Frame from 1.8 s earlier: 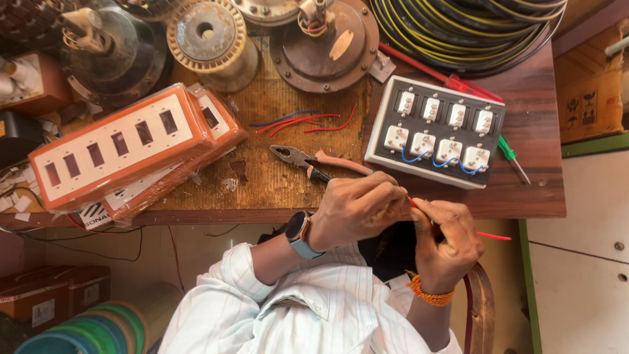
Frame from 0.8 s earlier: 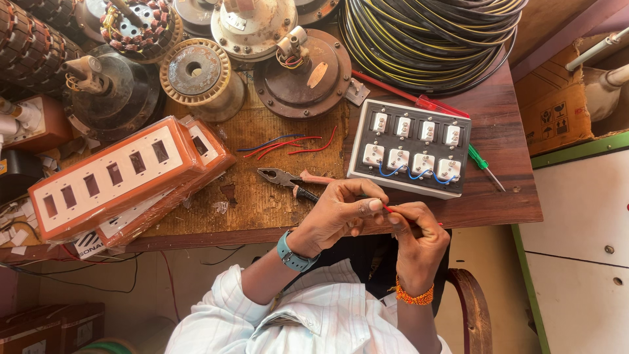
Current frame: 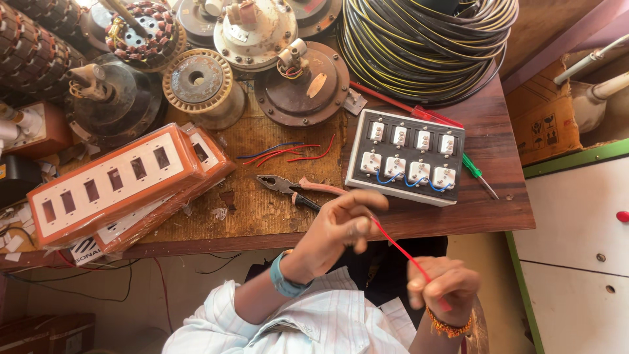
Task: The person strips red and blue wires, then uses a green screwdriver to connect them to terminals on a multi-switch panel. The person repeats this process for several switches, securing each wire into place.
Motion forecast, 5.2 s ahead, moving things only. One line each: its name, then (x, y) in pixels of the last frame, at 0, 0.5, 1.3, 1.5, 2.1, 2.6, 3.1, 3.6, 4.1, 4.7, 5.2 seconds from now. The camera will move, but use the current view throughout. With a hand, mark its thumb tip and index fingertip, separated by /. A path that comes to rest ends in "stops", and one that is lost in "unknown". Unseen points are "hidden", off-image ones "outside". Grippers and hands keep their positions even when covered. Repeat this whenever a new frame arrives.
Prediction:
short red wire: (410, 259) (445, 249) (447, 299) (433, 294) (407, 311) (458, 241) (461, 236) (447, 238) (452, 241) (456, 228) hidden
left hand: (370, 221)/(385, 202) outside/(396, 346) (208, 247)/(286, 197) (149, 239)/(229, 197) outside/(152, 271) (389, 249)/(388, 209) (401, 227)/(404, 218) (395, 234)/(401, 226) (397, 235)/(401, 226) (399, 230)/(399, 215) (403, 221)/(412, 202)
right hand: (434, 297)/(431, 291) (442, 260)/(441, 255) (476, 332)/(481, 323) (470, 336)/(473, 325) (454, 304)/(459, 296) (420, 220)/(430, 225) (409, 219)/(419, 225) (415, 239)/(422, 232) (407, 238)/(420, 226) (417, 212)/(426, 216) (418, 213)/(411, 216)

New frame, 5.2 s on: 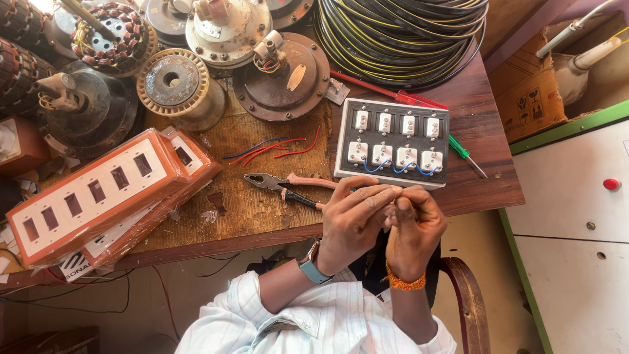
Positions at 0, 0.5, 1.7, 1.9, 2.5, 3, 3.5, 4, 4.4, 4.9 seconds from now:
short red wire: hidden hidden hidden hidden hidden (345, 125) (335, 132) (332, 114) (336, 120) (341, 127)
green screwdriver: (466, 155) (466, 155) (466, 155) (466, 155) (462, 147) (460, 140) (458, 133) (456, 125) (459, 89) (353, 94)
black and white multi-switch panel: (393, 143) (393, 143) (393, 143) (393, 143) (387, 136) (386, 139) (391, 154) stops
left hand: (390, 207)/(397, 188) (386, 203)/(389, 188) (323, 154)/(324, 142) (334, 118)/(328, 95) (346, 119)/(353, 108) (348, 129)/(341, 76) (337, 136)/(333, 107) (331, 120)/(328, 110) (340, 129)/(340, 124) (337, 134)/(337, 128)
right hand: (404, 198)/(397, 201) (394, 205)/(405, 192) (416, 256)/(391, 208) (478, 174)/(472, 170) (478, 139)/(480, 140) (379, 111)/(386, 98) (377, 127)/(386, 111) (468, 142)/(460, 113) (472, 99)/(505, 75) (371, 113)/(388, 89)

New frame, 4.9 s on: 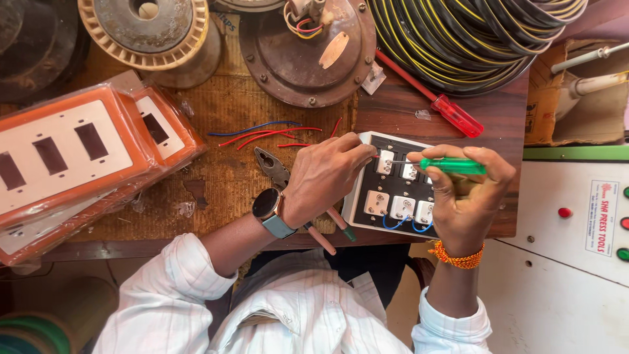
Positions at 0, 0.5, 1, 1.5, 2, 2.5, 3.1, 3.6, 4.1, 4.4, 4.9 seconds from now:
green screwdriver: (439, 164) (433, 169) (433, 170) (410, 173) (414, 179) (415, 182) (415, 177) (420, 175) (410, 171) (421, 173) (411, 179)
left hand: (367, 163)/(369, 154) (369, 159)/(368, 151) (369, 161)/(368, 152) (367, 162)/(366, 151) (370, 164)/(368, 154) (365, 170)/(364, 165) (370, 170)/(366, 167) (373, 170)/(369, 167) (373, 173)/(376, 161) (376, 171)/(377, 160) (379, 170)/(376, 161)
right hand: (430, 167)/(469, 154) (428, 170)/(456, 149) (427, 173)/(454, 153) (407, 192)/(427, 172) (420, 182)/(429, 154) (437, 186)/(448, 175) (437, 175)/(450, 162) (447, 174)/(457, 158) (423, 174)/(437, 156) (415, 170)/(451, 143) (411, 184)/(421, 140)

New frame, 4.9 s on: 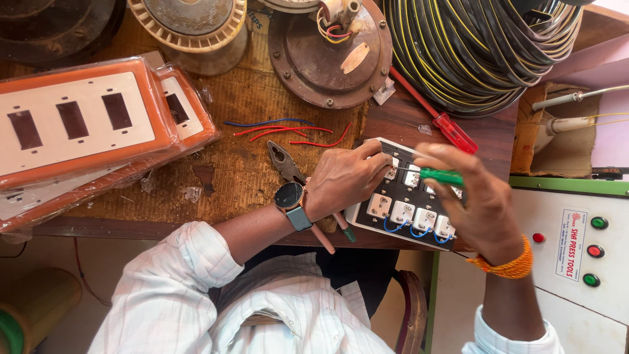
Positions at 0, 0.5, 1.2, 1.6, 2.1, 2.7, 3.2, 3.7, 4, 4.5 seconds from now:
green screwdriver: (430, 173) (430, 170) (430, 173) (428, 169) (425, 163) (499, 269) (467, 268) (431, 237) (415, 240) (417, 249)
black and white multi-switch panel: (405, 195) (405, 195) (405, 195) (407, 194) (408, 191) (428, 207) (426, 209) (417, 202) stops
left hand: (387, 170)/(385, 162) (388, 171)/(384, 165) (389, 169)/(385, 163) (389, 170)/(384, 164) (389, 167)/(384, 161) (383, 227)/(397, 221) (380, 232)/(392, 220) (375, 221)/(384, 215) (376, 223)/(384, 214) (380, 227)/(383, 216)
right hand: (421, 183)/(438, 141) (418, 177)/(443, 140) (416, 177)/(439, 165) (415, 170)/(437, 150) (407, 158)/(436, 143) (501, 266)/(536, 267) (460, 267)/(499, 258) (414, 234)/(446, 214) (396, 237)/(418, 219) (404, 243)/(413, 226)

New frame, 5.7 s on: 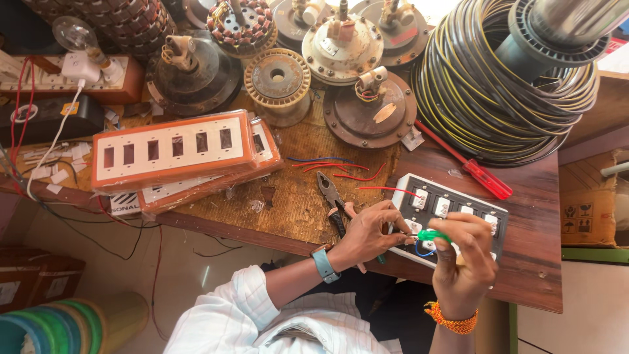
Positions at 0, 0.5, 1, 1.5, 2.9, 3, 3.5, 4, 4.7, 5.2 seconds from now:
short red wire: (387, 188) (387, 188) (387, 188) (387, 188) (418, 205) (420, 206) (421, 202) (414, 205) stops
green screwdriver: (427, 236) (428, 237) (430, 244) (478, 257) outside outside outside (544, 349) (439, 256) (438, 251)
left hand: (411, 242)/(408, 234) (407, 238)/(414, 233) (406, 240)/(412, 233) (413, 241)/(405, 224) (376, 215)/(396, 212) (381, 213)/(398, 210) (391, 218)/(402, 215) (415, 227)/(414, 219) (406, 234)/(430, 200) (412, 244)/(439, 212)
right hand: (430, 236)/(435, 222) (422, 243)/(432, 225) (422, 245)/(435, 233) (511, 260)/(502, 247) outside outside outside outside/(559, 353) (417, 239)/(426, 232) (418, 235)/(425, 234)

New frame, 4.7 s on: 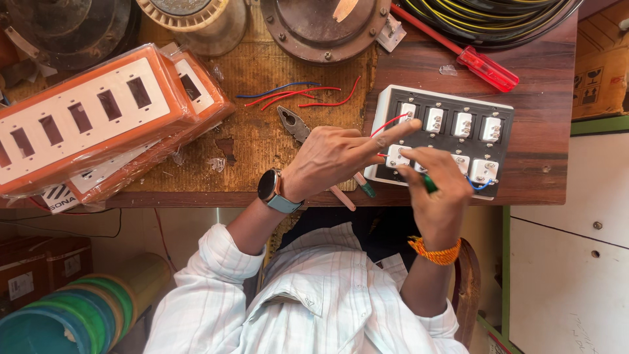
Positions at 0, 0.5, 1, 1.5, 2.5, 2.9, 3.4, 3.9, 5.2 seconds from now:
green screwdriver: (428, 181) (425, 175) (428, 174) (430, 174) (405, 272) (463, 220) (442, 181) (420, 167) (421, 165)
left hand: (384, 163)/(411, 119) (393, 173)/(424, 129) (371, 163)/(368, 151) (374, 165)/(368, 157) (386, 169)/(387, 158) (389, 171)/(392, 164) (389, 172)/(391, 161) (387, 170)/(390, 163) (386, 174)/(384, 170)
right hand: (398, 166)/(409, 154) (399, 160)/(407, 156) (405, 164)/(414, 145) (422, 160)/(418, 150) (406, 271)/(416, 259) (457, 219)/(500, 218) (431, 182)/(468, 179) (406, 174)/(433, 153) (409, 175)/(431, 138)

